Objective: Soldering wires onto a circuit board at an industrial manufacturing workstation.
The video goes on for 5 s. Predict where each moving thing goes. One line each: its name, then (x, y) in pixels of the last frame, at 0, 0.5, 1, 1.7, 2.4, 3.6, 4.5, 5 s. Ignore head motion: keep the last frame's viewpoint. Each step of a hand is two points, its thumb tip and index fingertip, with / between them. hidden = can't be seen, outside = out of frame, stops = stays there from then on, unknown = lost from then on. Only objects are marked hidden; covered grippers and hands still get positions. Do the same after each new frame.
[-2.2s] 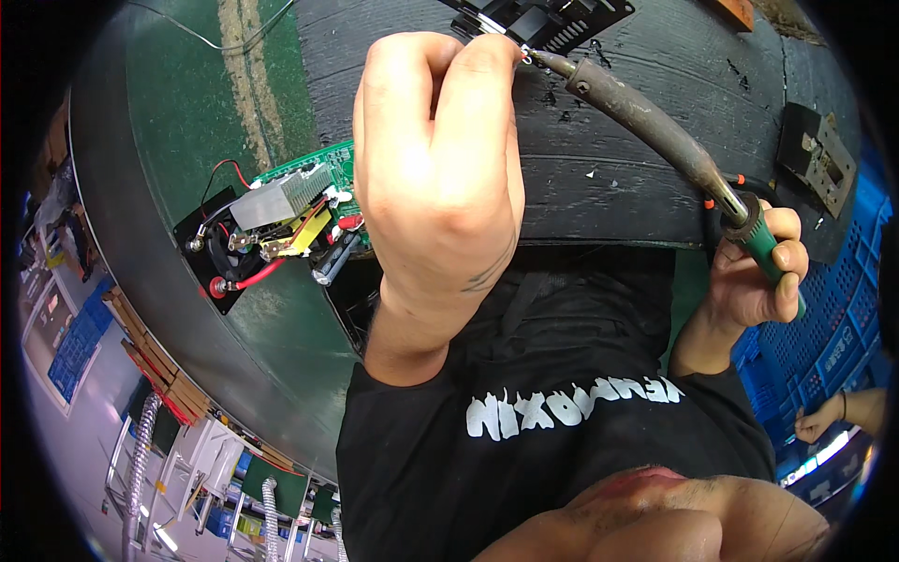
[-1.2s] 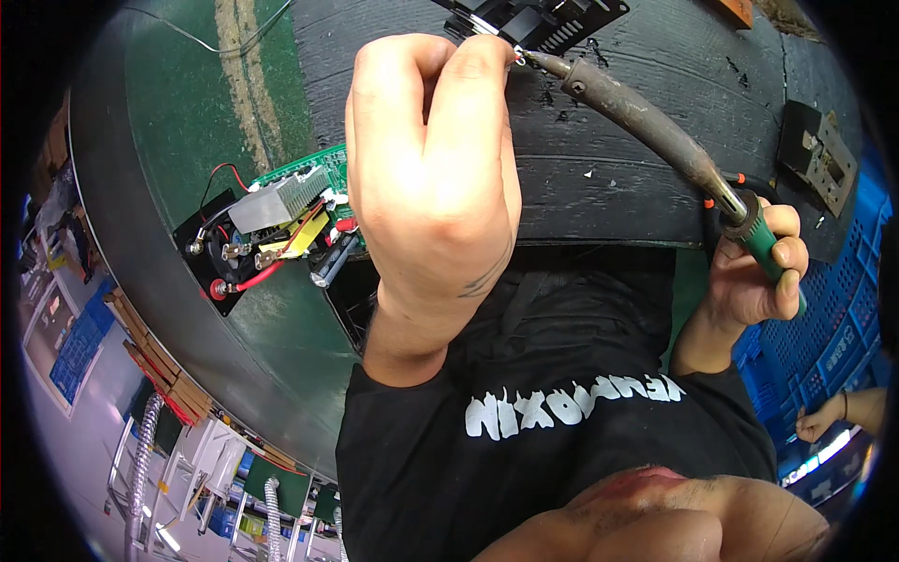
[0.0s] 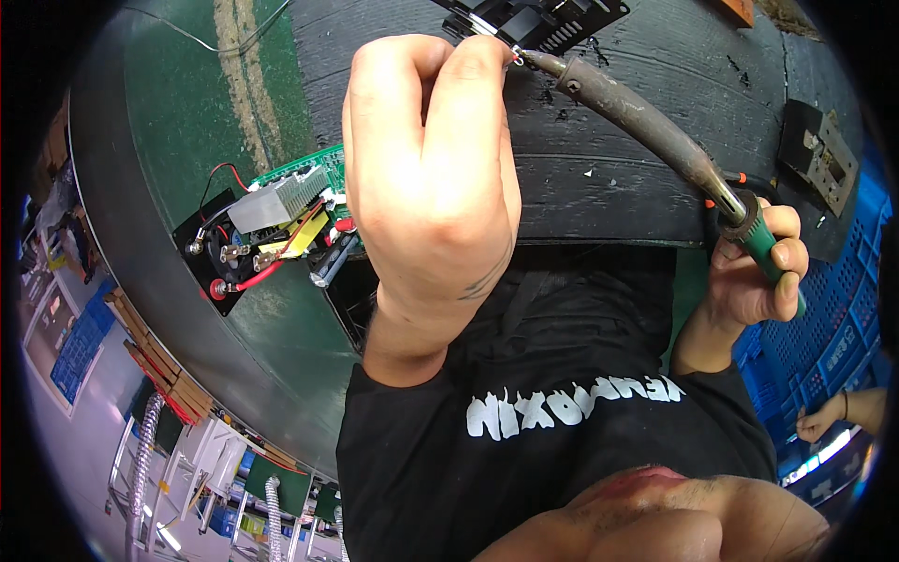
green-handled soldering iron: (687, 157) (699, 157) (699, 159) (710, 166) (730, 201) (744, 156) (782, 177) (767, 179)
black socket end panel: (534, 20) (534, 20) (534, 20) (534, 20) (534, 20) (534, 20) (527, 13) outside
right hand: (796, 295)/(775, 249) (803, 302)/(785, 256) (802, 304)/(787, 259) (802, 316)/(792, 269) (797, 341)/(791, 302) (825, 299)/(817, 231) (829, 307)/(829, 271) (819, 303)/(817, 269)

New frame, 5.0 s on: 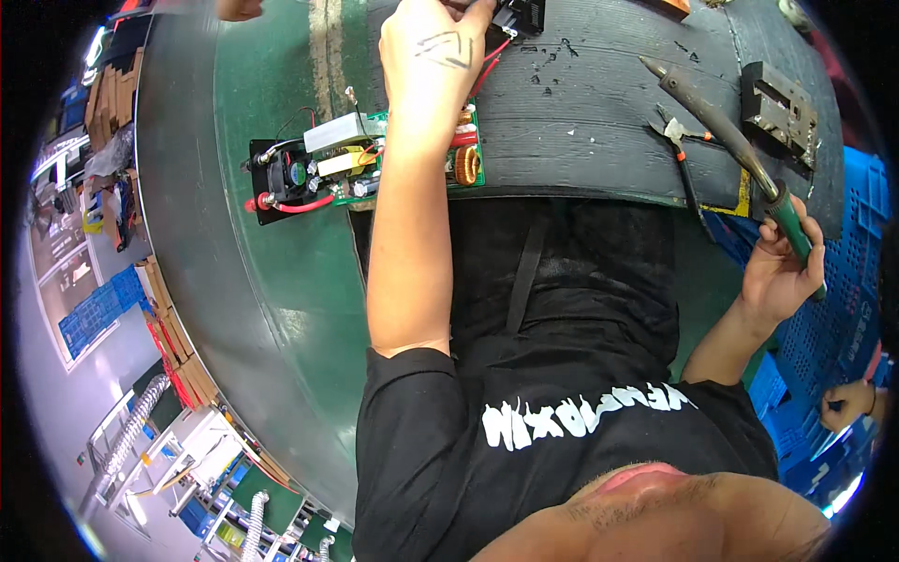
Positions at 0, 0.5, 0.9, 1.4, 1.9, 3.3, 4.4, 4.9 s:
green-handled soldering iron: (742, 149) (728, 143) (691, 143) (694, 136) (684, 139) (677, 136) (682, 136) (674, 135)
left hand: (478, 5)/(457, 4) (490, 125)/(482, 95) (494, 100)/(485, 87) stops
right hand: (820, 256)/(807, 217) (813, 244)/(797, 205) (788, 211)/(762, 179) (798, 219)/(774, 187) (796, 218)/(770, 187) (791, 212)/(762, 181) (792, 208)/(764, 177) (785, 202)/(757, 173)

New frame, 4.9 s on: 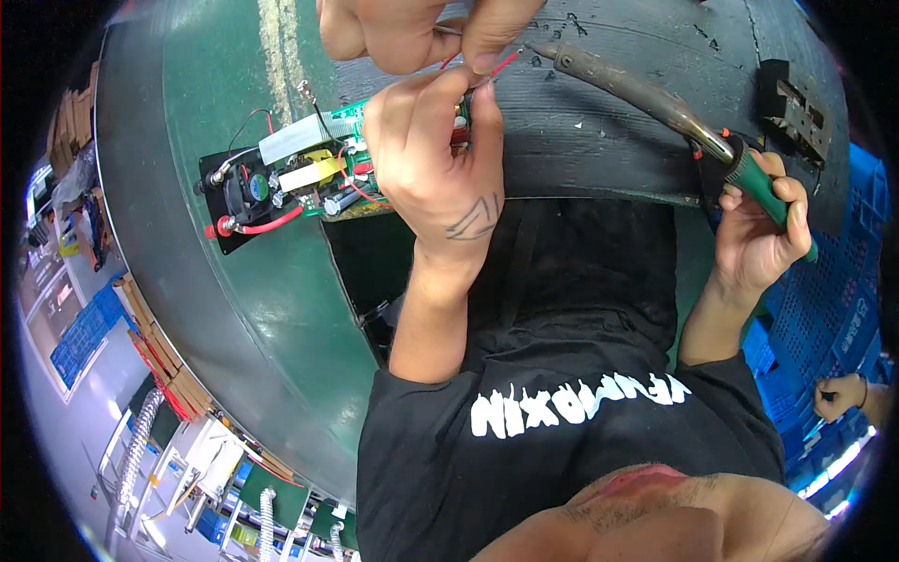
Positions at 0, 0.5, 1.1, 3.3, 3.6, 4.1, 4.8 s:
green-handled soldering iron: (688, 126) (693, 131) (695, 125) (690, 100) (688, 99) (687, 99) (695, 99)
left hand: (483, 90)/(471, 74) (486, 85)/(478, 74) (477, 78)/(470, 65) (489, 48)/(481, 38) stops
right hand: (802, 213)/(778, 180) (803, 221)/(779, 193) (809, 219)/(785, 185) (819, 195)/(793, 161) (817, 192)/(791, 158) (814, 190)/(789, 159) (820, 196)/(794, 165)

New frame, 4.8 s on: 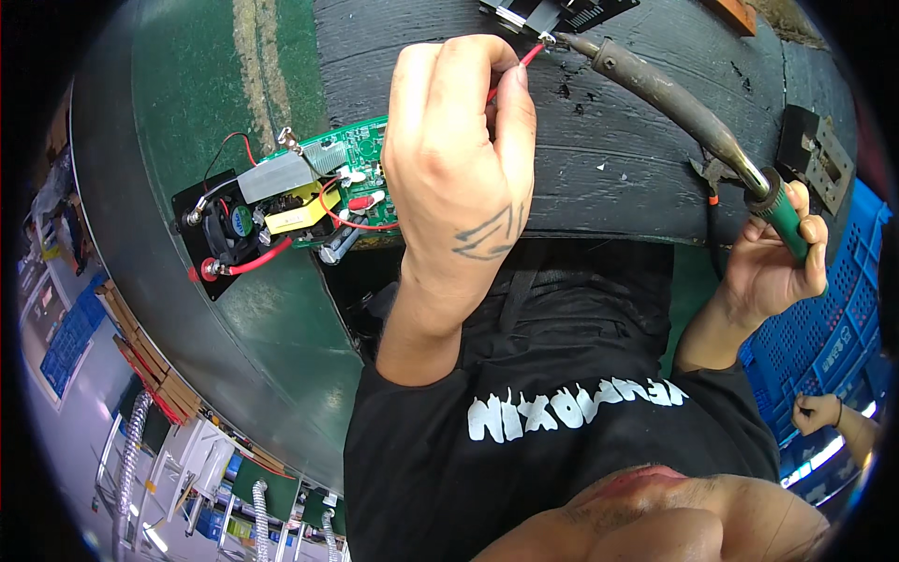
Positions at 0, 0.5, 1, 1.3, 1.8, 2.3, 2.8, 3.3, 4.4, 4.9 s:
green-handled soldering iron: (718, 139) (720, 142) (722, 143) (726, 144) (736, 164) (754, 204) (763, 232) (761, 254) (752, 169) (773, 225)
green circuit board with fan and wires: (316, 197) (316, 197) (316, 197) (316, 197) (316, 197) (316, 197) (368, 204) (356, 214) (180, 354) (221, 373)
black socket end panel: (553, 11) (553, 11) (553, 11) (553, 11) (553, 11) (553, 11) (553, 11) (553, 11) (135, 303) (192, 386)
right hand: (824, 257)/(806, 228) (824, 258)/(806, 231) (821, 256)/(805, 229) (818, 259)/(805, 236) (819, 274)/(807, 249) (806, 301)/(800, 277) (798, 327)/(795, 306) (790, 345)/(789, 325) (817, 282)/(809, 257) (813, 317)/(808, 289)

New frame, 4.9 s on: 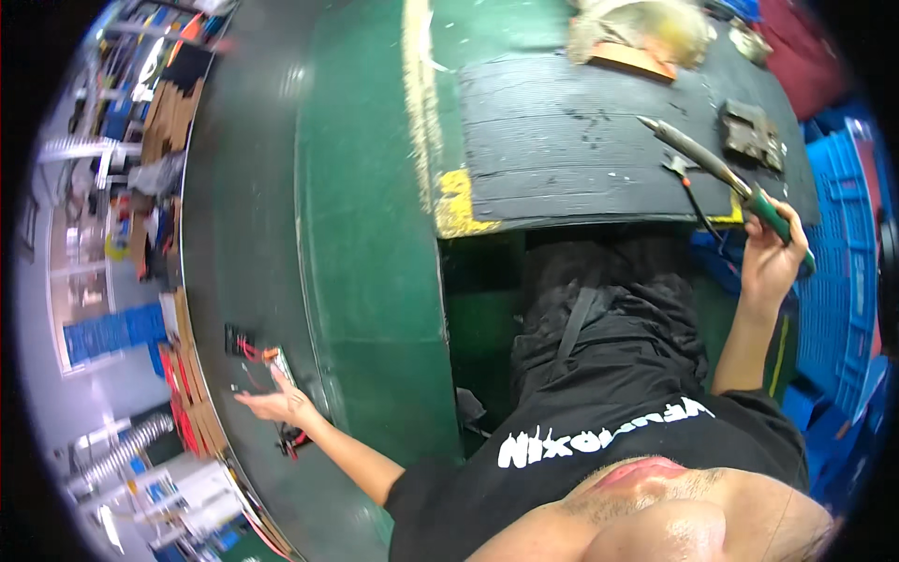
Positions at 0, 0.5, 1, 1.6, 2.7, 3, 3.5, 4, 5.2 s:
green-handled soldering iron: (730, 178) (804, 218) (792, 221) (787, 228) (810, 210) (809, 209) (817, 211) (821, 229) (820, 243)
green circuit board with fan and wires: (281, 382) (343, 429) (343, 429) (343, 429) (343, 429) (343, 429) (343, 429) hidden hidden
left hand: (274, 369)/(235, 394) (433, 310)/(414, 304) (520, 269)/(506, 252) (530, 219)/(521, 204) (535, 208)/(521, 195) (535, 211)/(520, 198) (574, 193)/(570, 173) (762, 93)/(768, 90) (774, 132)/(785, 126)
right hand: (795, 220)/(776, 201) (831, 276)/(824, 256) (820, 272)/(812, 255) (823, 279)/(812, 259) (835, 265)/(830, 246) (833, 277)/(832, 259) (833, 285)/(834, 267) (823, 289)/(824, 281) (820, 294)/(820, 285)

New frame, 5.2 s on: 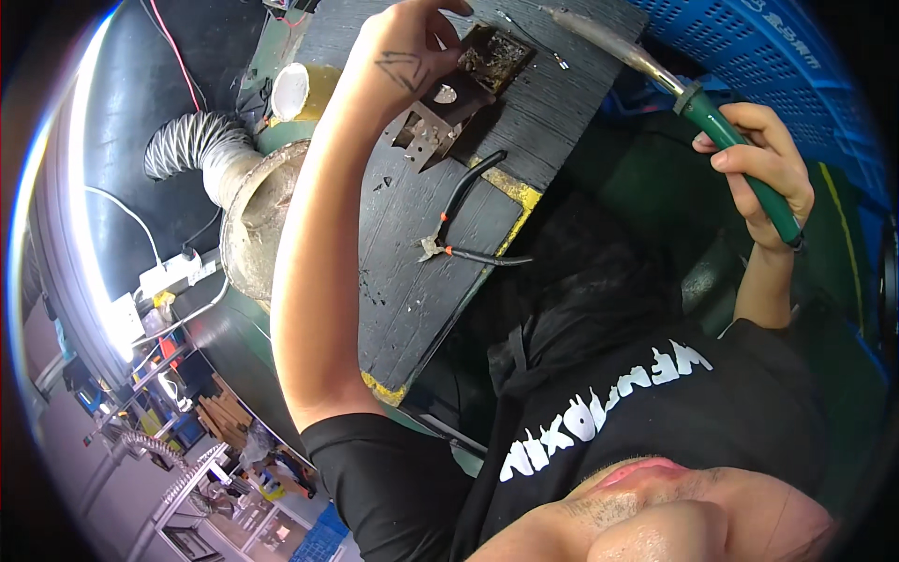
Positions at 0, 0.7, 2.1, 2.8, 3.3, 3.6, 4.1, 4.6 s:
green-handled soldering iron: (671, 84) (619, 104) (606, 110) (635, 62) (628, 31) (625, 39) (617, 47) (624, 67)
left hand: (459, 46)/(462, 10) (421, 109)/(421, 72) (405, 334)/(390, 325) stops
right hand: (733, 165)/(722, 156) (689, 167)/(676, 158) (714, 187)/(692, 162) (753, 137)/(728, 134) (727, 66)/(693, 34) (722, 62)/(683, 36) (709, 80)/(670, 33) (729, 122)/(697, 114)

